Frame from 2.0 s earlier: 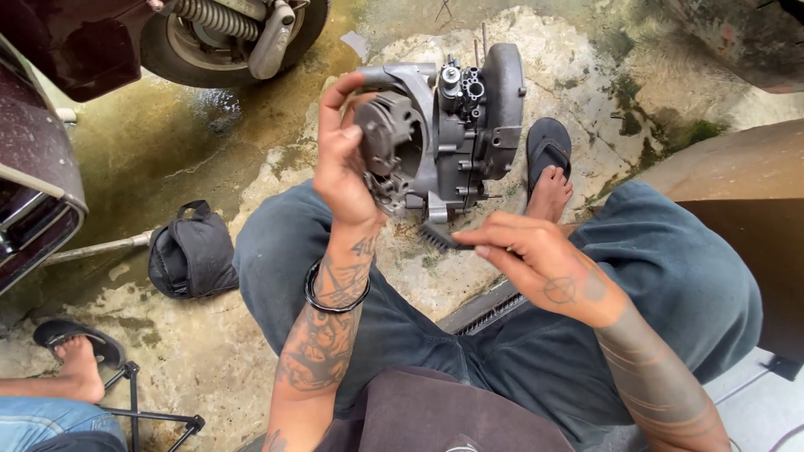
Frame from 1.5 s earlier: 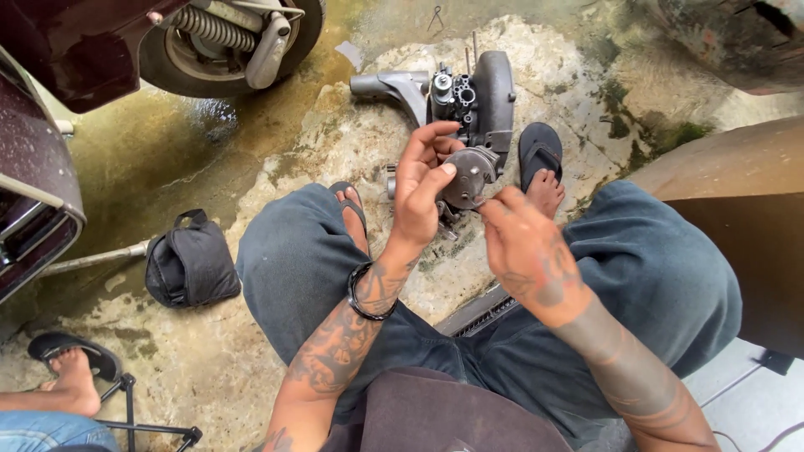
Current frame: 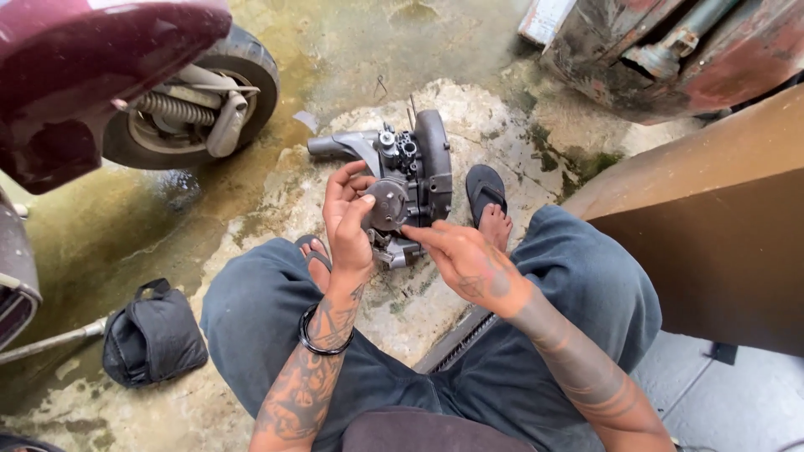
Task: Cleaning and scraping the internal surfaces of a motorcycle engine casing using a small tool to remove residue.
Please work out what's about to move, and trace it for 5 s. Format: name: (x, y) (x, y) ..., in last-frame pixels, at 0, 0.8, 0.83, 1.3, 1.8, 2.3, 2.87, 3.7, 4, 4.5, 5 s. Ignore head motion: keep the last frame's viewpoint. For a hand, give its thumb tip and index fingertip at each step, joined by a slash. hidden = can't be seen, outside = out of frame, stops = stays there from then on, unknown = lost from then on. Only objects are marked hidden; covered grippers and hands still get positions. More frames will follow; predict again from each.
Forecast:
small grey metal gear selector housing: (387, 208) (398, 208) (397, 211) (409, 234) (408, 224) (415, 218) (443, 232) (446, 239) (431, 241) (407, 242) (435, 228)
small black wire brush: (421, 237) (442, 255) (442, 258) (468, 246) (504, 213) (476, 212) (504, 209) (514, 220) (487, 227) (466, 217) (488, 213)
left hand: (369, 197)/(359, 162) (379, 201)/(382, 177) (379, 203)/(382, 180) (388, 223)/(405, 219) (390, 208)/(394, 201) (406, 202)/(411, 187) (433, 213)/(447, 198) (439, 222)/(449, 206) (424, 222)/(431, 210) (398, 224)/(404, 219) (435, 210)/(435, 205)
right hand: (429, 241)/(406, 225) (454, 261)/(428, 250) (458, 262)/(432, 253) (473, 252)/(461, 239) (479, 219)/(483, 210) (455, 218)/(454, 216) (506, 195)/(498, 195) (502, 219)/(500, 218) (476, 223)/(473, 223) (458, 217)/(455, 215) (477, 211)/(474, 210)

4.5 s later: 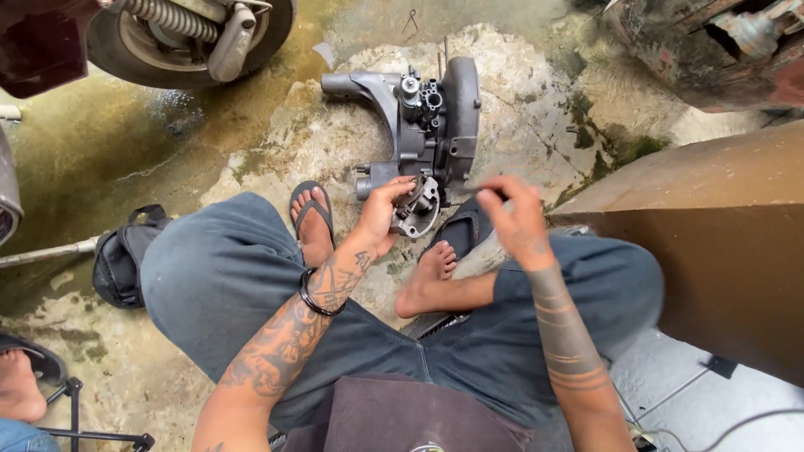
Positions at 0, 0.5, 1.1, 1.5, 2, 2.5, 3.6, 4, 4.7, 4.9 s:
small grey metal gear selector housing: (417, 207) (450, 197) (445, 212) (446, 210) (438, 195) (423, 175) (397, 99) (390, 118) (412, 107) (414, 106)
small black wire brush: (487, 192) (513, 190) (490, 192) (509, 226) (524, 197) (505, 188) (456, 159) (451, 162) (478, 157) (482, 152)
left hand: (410, 187)/(417, 181) (454, 177)/(454, 170) (433, 189)/(452, 178) (440, 190)/(458, 175) (431, 176)/(443, 163) (423, 163)/(428, 140) (375, 68)/(388, 58) (384, 96)/(382, 75) (413, 86)/(414, 75) (414, 86)/(415, 71)
right hand: (479, 191)/(475, 187) (501, 186)/(498, 185) (498, 196)/(483, 188) (488, 227)/(492, 216) (493, 200)/(499, 195) (465, 193)/(473, 179) (474, 165)/(454, 142) (459, 171)/(434, 149) (477, 165)/(457, 148) (477, 157)/(454, 141)

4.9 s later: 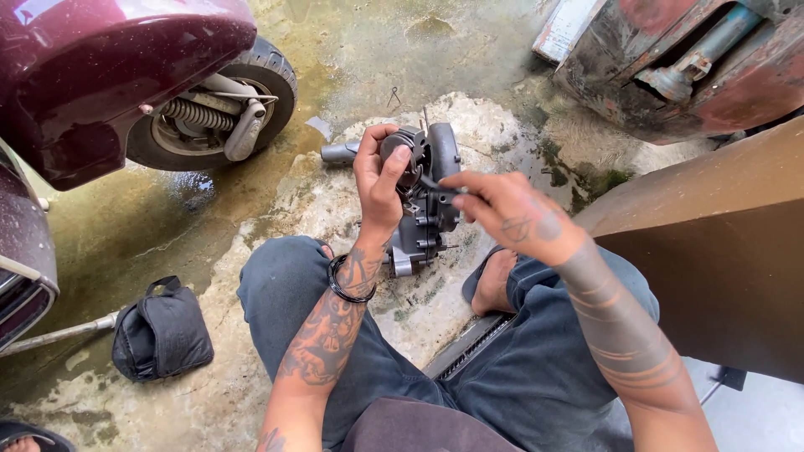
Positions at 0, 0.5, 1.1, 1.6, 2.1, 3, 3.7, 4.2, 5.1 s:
small grey metal gear selector housing: (404, 162) (395, 168) (399, 170) (395, 171) (388, 166) (408, 171) (387, 160) (382, 157) (392, 171)
small black wire brush: (464, 192) (448, 193) (448, 200) (444, 199) (451, 193) (477, 135) (476, 126) (447, 159) (465, 124)
left hand: (403, 147)/(402, 136) (379, 144)/(388, 146) (400, 148)/(400, 149) (386, 148)/(393, 147) (372, 141)/(384, 138) (388, 142)/(401, 147) (358, 129)/(383, 128) (358, 129)/(369, 118) (369, 138)/(382, 129)
right hand: (460, 196)/(440, 186) (458, 196)/(438, 190) (450, 201)/(433, 194) (446, 200)/(429, 194) (464, 187)/(439, 188) (450, 146)/(462, 140) (448, 134)/(454, 129) (410, 171)/(420, 167) (433, 120)/(438, 120)

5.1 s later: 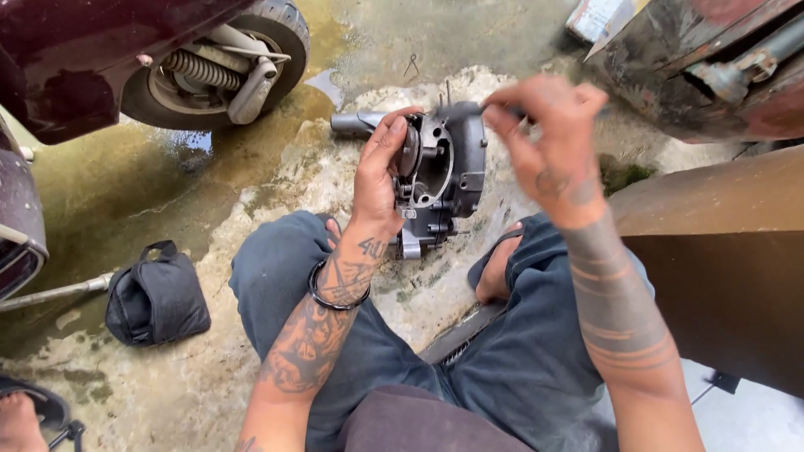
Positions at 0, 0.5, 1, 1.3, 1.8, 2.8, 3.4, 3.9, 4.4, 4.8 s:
small grey metal gear selector housing: (426, 161) (419, 169) (428, 171) (416, 158) (393, 135) (396, 153) (422, 165) (434, 170) (429, 168) (425, 168)
small black wire brush: (518, 117) (521, 118) (516, 119) (473, 129) (435, 175) (510, 135) (531, 128) (544, 123) (519, 132) (455, 171)
left hand: (405, 122)/(418, 112) (392, 131)/(408, 125) (405, 134)/(415, 130) (387, 120)/(399, 118) (360, 109)/(365, 106) (357, 125)/(371, 130) (390, 130)/(401, 134) (405, 138)/(417, 131) (403, 135)/(412, 127) (395, 132)/(404, 121)
right hand: (483, 109)/(485, 108) (482, 117)/(489, 119) (476, 120)/(486, 123) (456, 125)/(456, 126) (449, 172)/(448, 186) (469, 146)/(475, 142) (494, 139)/(502, 131) (505, 118)/(511, 116) (505, 130)/(504, 129) (448, 173)/(457, 177)

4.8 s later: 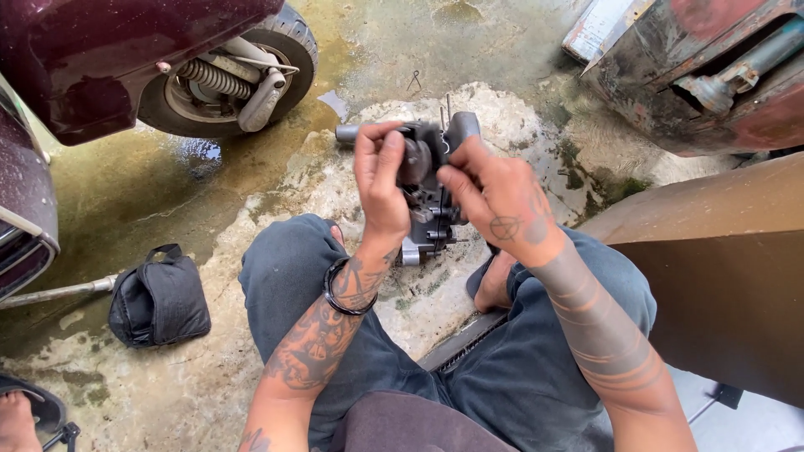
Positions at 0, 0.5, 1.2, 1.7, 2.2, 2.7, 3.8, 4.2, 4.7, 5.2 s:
small grey metal gear selector housing: (421, 166) (428, 172) (418, 164) (424, 167) (416, 162) (398, 153) (426, 165) (426, 166) (426, 167) (420, 173)
small black wire brush: (450, 169) (459, 160) (456, 182) (459, 190) (451, 196) (476, 174) (511, 157) (460, 191) (462, 196) (462, 202)
left hand: (393, 131)/(402, 122) (399, 141)/(409, 133) (392, 133)/(404, 123) (399, 135)/(407, 127) (385, 132)/(395, 124) (362, 123)/(376, 115) (409, 141)/(414, 130) (414, 143)/(417, 130) (415, 146)/(418, 130) (415, 156)/(420, 137)
right hand: (443, 171)/(452, 175) (457, 150)/(460, 158) (445, 177)/(452, 176) (446, 172)/(452, 176) (444, 187)/(444, 190) (464, 176)/(464, 175) (471, 169)/(470, 164) (452, 193)/(452, 192) (446, 193)/(439, 195) (440, 206)/(438, 202)

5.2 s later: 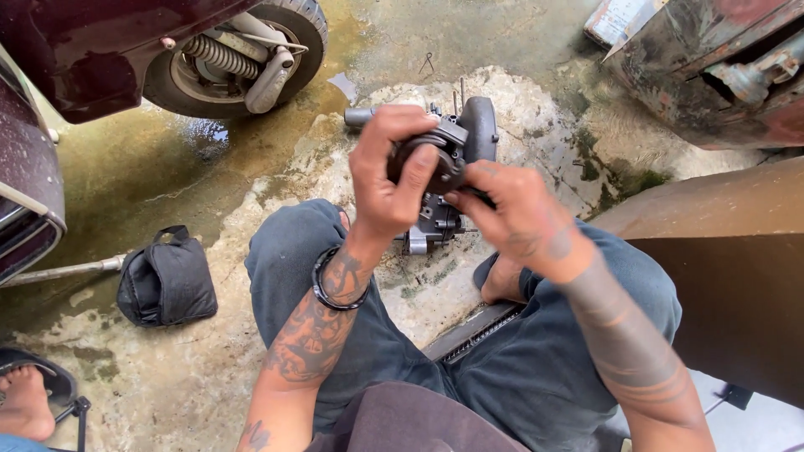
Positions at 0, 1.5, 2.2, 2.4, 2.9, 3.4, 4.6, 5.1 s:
small grey metal gear selector housing: (432, 161) (405, 150) (379, 133) (390, 141) (371, 137) (434, 151) (381, 143) (436, 165)
small black wire brush: (475, 192) (474, 204) (501, 219) (502, 200) (502, 231) (470, 186) (495, 201) (478, 192)
left hand: (428, 143)/(434, 123) (384, 124)/(400, 104) (343, 97)/(359, 79) (360, 110)/(377, 92) (335, 108)/(346, 85) (429, 130)/(435, 116) (349, 117)/(359, 96) (426, 149)/(439, 131)
right hand: (452, 196)/(450, 192) (480, 208)/(456, 199) (508, 220)/(481, 214) (511, 203)/(489, 192) (503, 231)/(487, 228) (465, 183)/(455, 176) (504, 204)/(481, 196) (474, 201)/(455, 189)

